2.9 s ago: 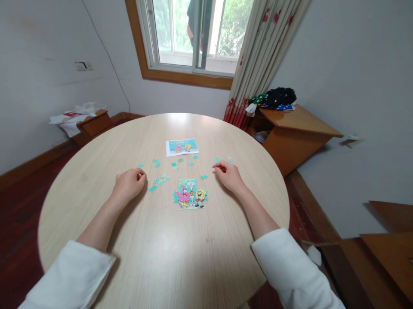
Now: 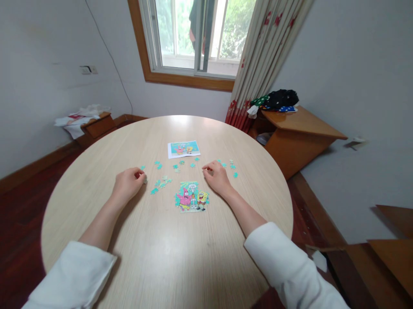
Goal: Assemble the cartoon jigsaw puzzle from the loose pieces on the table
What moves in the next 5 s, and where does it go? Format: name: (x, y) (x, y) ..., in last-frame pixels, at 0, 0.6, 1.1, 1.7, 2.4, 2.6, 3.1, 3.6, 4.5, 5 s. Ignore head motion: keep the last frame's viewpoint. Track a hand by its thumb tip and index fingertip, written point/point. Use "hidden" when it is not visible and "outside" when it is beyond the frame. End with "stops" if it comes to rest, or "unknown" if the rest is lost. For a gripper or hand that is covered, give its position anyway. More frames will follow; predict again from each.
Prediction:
right hand: (205, 170)/(202, 171) (210, 174)/(207, 172) (209, 178)/(207, 178) (209, 178)/(206, 178) (209, 187)/(198, 195) (208, 187)/(198, 195) (208, 186)/(198, 194) (207, 188)/(197, 196) (206, 187)/(198, 195) (221, 163)/(217, 160)

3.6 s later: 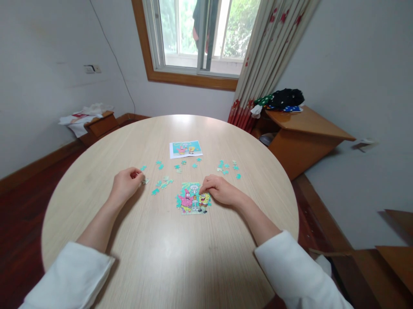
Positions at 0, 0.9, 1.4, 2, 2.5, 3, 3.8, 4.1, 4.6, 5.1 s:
left hand: (142, 175)/(143, 177) (142, 175)/(142, 177) (143, 175)/(143, 177) (144, 174)/(143, 177) (143, 175)/(143, 177) (142, 175)/(143, 177) (125, 165)/(131, 165) (121, 159)/(131, 162) (120, 156)/(136, 162) (134, 157)/(147, 164)
right hand: (209, 189)/(199, 197) (209, 188)/(199, 197) (224, 164)/(220, 161) (221, 162)/(219, 170) (221, 163)/(219, 170) (229, 159)/(225, 160) (247, 158)/(241, 156) (231, 159)/(232, 154) (223, 162)/(224, 157) (221, 163)/(222, 159)

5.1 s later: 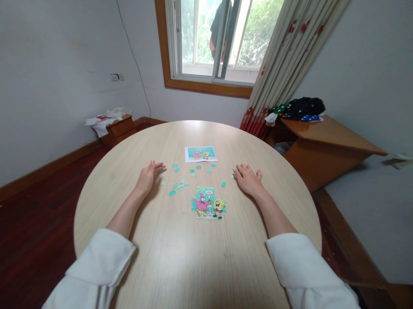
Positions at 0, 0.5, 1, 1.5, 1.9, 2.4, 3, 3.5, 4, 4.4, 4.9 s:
turquoise jigsaw piece: (175, 166) (175, 166) (175, 166) (175, 166) (171, 171) (166, 177) (166, 178) (167, 176) (169, 177) (168, 178) (171, 171)
left hand: (155, 159)/(164, 165) (159, 159)/(169, 165) (160, 160)/(171, 169) (172, 168)/(177, 169) (169, 171)/(173, 173) (167, 178)/(166, 178) (167, 177)/(165, 179) (167, 177)/(168, 177) (168, 178)/(170, 177) (168, 178)/(169, 178) (175, 174)/(171, 171)

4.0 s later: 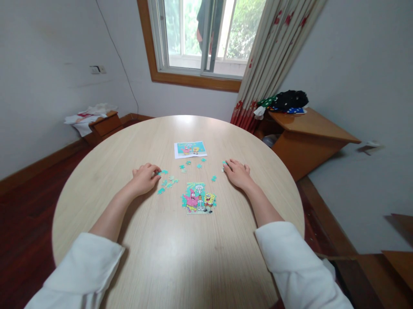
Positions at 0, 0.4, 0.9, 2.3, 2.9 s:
turquoise jigsaw piece: (159, 174) (158, 176) (159, 168) (185, 192) (189, 197)
left hand: (158, 175)/(160, 174) (157, 176)/(158, 176) (163, 171)/(159, 168) (188, 193)/(183, 194) (190, 199)/(193, 200)
right hand: (225, 165)/(224, 162) (225, 165)/(224, 162) (227, 161)/(224, 160) (207, 188)/(208, 189) (207, 190)/(208, 190)

